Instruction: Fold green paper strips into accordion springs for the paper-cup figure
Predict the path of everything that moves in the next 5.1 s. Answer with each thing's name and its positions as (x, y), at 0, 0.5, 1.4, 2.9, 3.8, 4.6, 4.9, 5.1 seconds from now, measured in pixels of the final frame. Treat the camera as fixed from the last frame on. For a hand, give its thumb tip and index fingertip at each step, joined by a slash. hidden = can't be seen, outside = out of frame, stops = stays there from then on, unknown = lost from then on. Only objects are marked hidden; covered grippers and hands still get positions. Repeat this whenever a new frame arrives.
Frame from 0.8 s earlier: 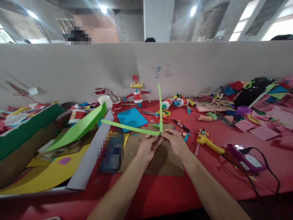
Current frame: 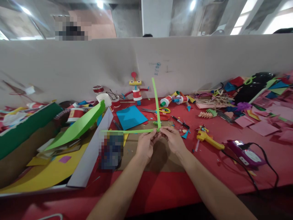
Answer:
right hand: (161, 129)/(160, 129) (161, 130)/(160, 130) (161, 129)/(159, 127) (160, 131)/(158, 132) (160, 131)/(159, 133) (159, 131)/(157, 134) (160, 130)/(159, 134) (161, 130)/(160, 133)

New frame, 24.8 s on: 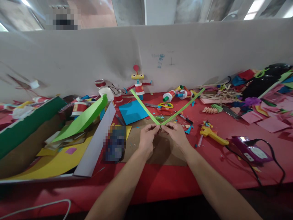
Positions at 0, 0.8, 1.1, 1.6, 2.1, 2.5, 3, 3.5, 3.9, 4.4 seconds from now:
right hand: (161, 126)/(161, 129) (163, 124)/(163, 127) (166, 121)/(163, 123) (162, 125)/(159, 125) (163, 124)/(161, 124) (162, 125)/(161, 124) (160, 127)/(158, 125) (160, 126)/(157, 125) (162, 124)/(160, 125) (162, 125)/(161, 127)

